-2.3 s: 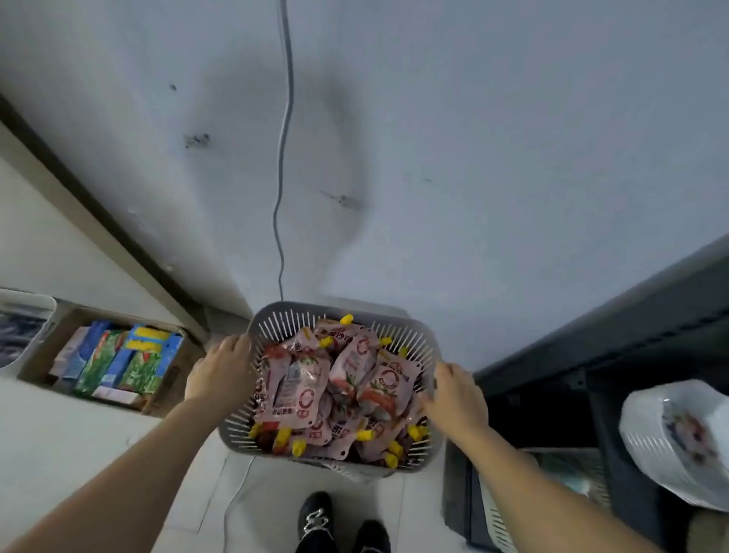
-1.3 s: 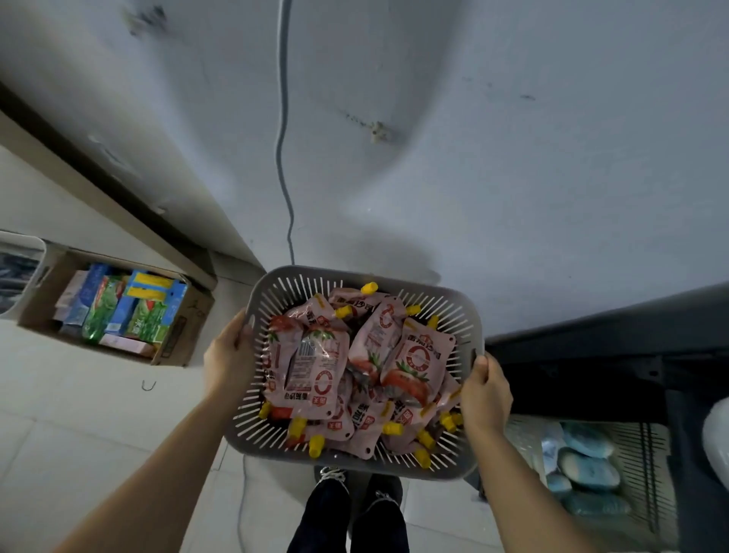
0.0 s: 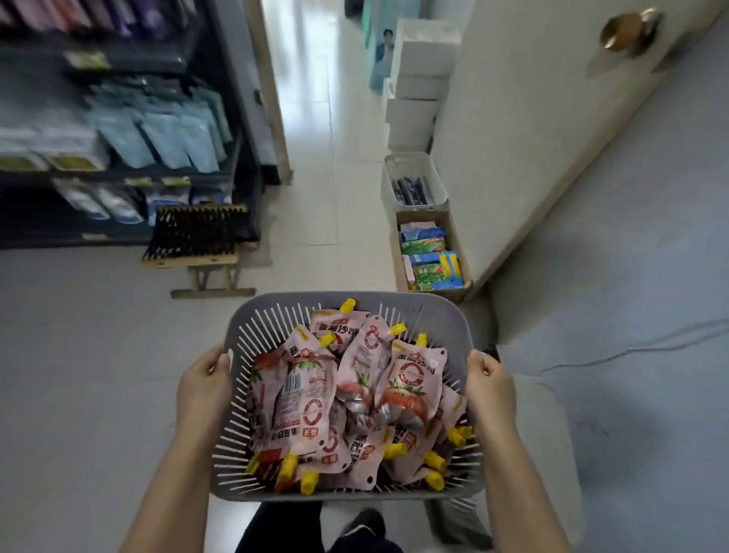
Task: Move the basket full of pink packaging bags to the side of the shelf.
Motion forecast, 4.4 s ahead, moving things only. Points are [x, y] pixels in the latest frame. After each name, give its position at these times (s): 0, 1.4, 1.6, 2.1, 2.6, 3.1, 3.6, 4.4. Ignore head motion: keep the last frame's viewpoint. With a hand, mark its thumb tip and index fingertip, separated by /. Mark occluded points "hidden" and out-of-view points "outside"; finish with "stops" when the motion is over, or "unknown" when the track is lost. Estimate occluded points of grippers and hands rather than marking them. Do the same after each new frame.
gray plastic basket: [347, 396] [119, 232] [81, 230] outside outside outside outside outside
left hand: [225, 352]/[231, 343] outside outside outside outside outside outside outside
right hand: [474, 354]/[459, 370] [131, 120]/[126, 133] [77, 113]/[71, 125] outside outside outside outside outside

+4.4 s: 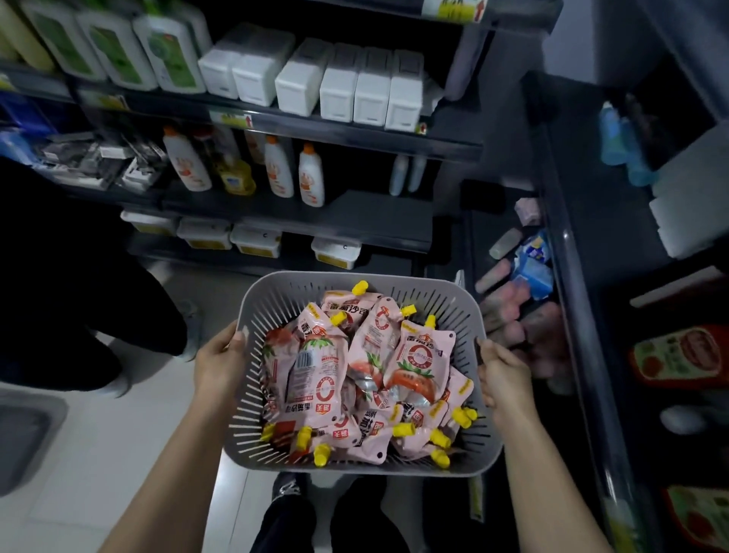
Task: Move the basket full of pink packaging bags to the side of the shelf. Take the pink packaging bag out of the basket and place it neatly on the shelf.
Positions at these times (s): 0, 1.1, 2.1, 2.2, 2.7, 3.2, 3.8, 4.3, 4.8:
pink ketchup pouch: [317, 376] [326, 368] [330, 332] [332, 328] [345, 313] [468, 374] hidden hidden hidden
pink ketchup pouch: [419, 363] [414, 347] [412, 348] [411, 349] [422, 336] [578, 453] hidden hidden hidden
left hand: [244, 326]/[248, 317] [307, 391]/[342, 342] [333, 322]/[330, 336] [334, 320]/[339, 333] [345, 292]/[352, 296] [480, 325]/[498, 335] unknown
right hand: [486, 342]/[476, 337] [417, 337]/[427, 320] [426, 316]/[434, 320] [427, 312]/[426, 320] [439, 321]/[431, 315] [665, 438]/[642, 421] unknown

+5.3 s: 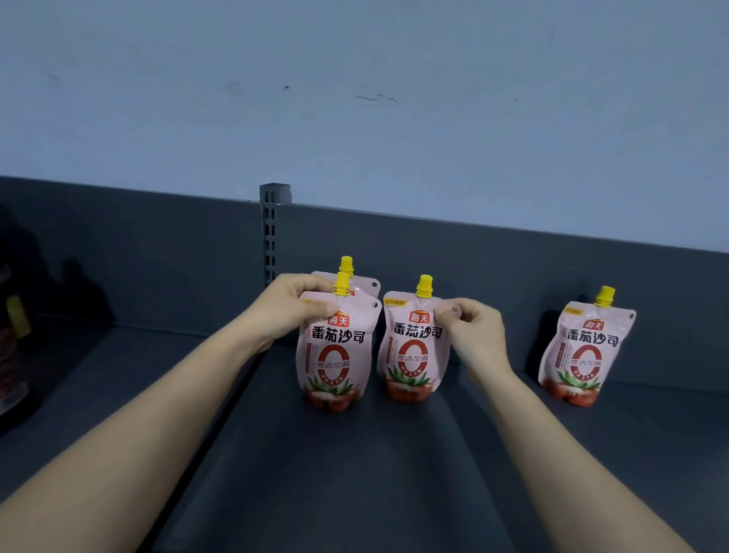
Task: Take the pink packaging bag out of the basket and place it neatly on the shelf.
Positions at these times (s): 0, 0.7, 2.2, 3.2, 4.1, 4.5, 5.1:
pink ketchup pouch: [335, 350] [335, 339] stops
pink ketchup pouch: [413, 347] [416, 336] [425, 315] stops
left hand: [337, 309]/[345, 297] [349, 292]/[342, 283] [247, 334]/[232, 295] unknown
right hand: [443, 309]/[432, 310] [413, 277]/[421, 275] [311, 294]/[317, 249] unknown

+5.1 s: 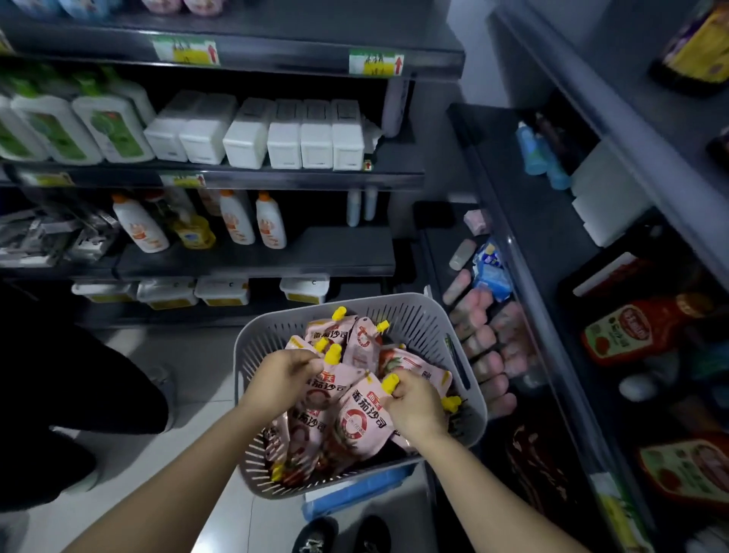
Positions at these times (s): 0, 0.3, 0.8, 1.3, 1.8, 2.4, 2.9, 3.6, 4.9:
pink ketchup pouch: [320, 395] [349, 366] [490, 402] outside hidden hidden hidden hidden hidden
pink ketchup pouch: [360, 420] [390, 405] [556, 468] hidden hidden hidden hidden hidden hidden
left hand: [321, 364]/[321, 378] [357, 335]/[351, 345] [501, 359]/[494, 375] unknown
right hand: [383, 401]/[390, 402] [414, 392]/[414, 388] [592, 446]/[587, 439] unknown

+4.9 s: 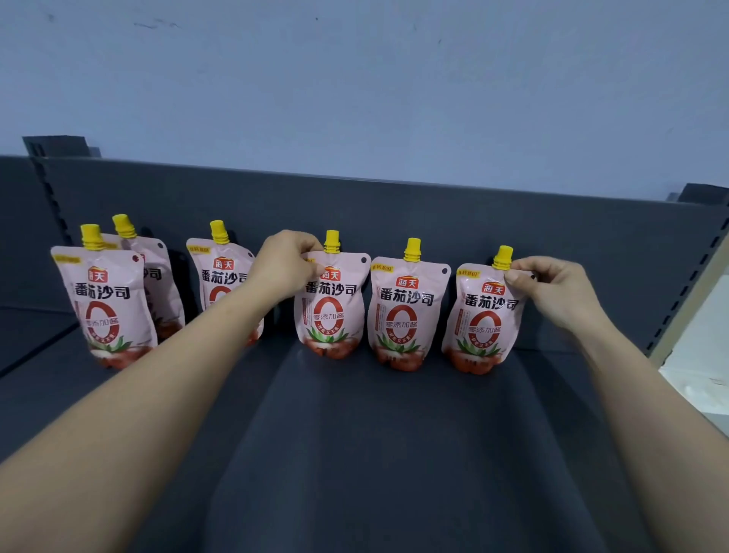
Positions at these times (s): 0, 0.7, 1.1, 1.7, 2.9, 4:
pink ketchup pouch: [484, 318] [490, 318] [493, 318] [502, 322] hidden hidden
left hand: [321, 268]/[325, 264] [313, 264]/[317, 260] [309, 258]/[314, 246] [267, 251]/[265, 217] unknown
right hand: [506, 274]/[503, 272] [513, 274]/[508, 275] [517, 272]/[512, 272] [400, 235]/[410, 188] unknown

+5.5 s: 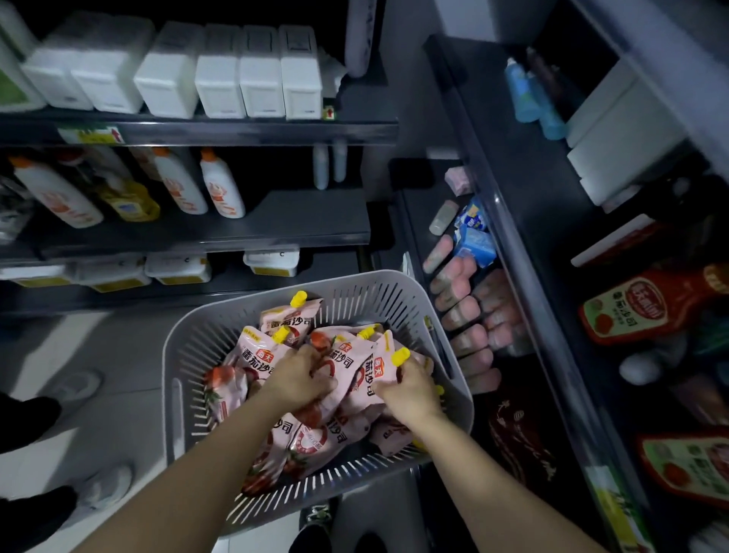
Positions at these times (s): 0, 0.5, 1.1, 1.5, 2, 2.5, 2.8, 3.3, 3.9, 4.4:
pink ketchup pouch: [334, 376] [333, 398] [335, 434] [425, 504] hidden hidden hidden hidden hidden hidden
pink ketchup pouch: [371, 376] [378, 362] [400, 389] outside hidden hidden hidden hidden hidden hidden
left hand: [335, 382]/[317, 361] [355, 407]/[331, 343] [335, 388]/[330, 395] [422, 448]/[410, 470] unknown
right hand: [375, 382]/[380, 364] [384, 369]/[381, 352] [410, 380]/[413, 373] [632, 547]/[599, 486] unknown

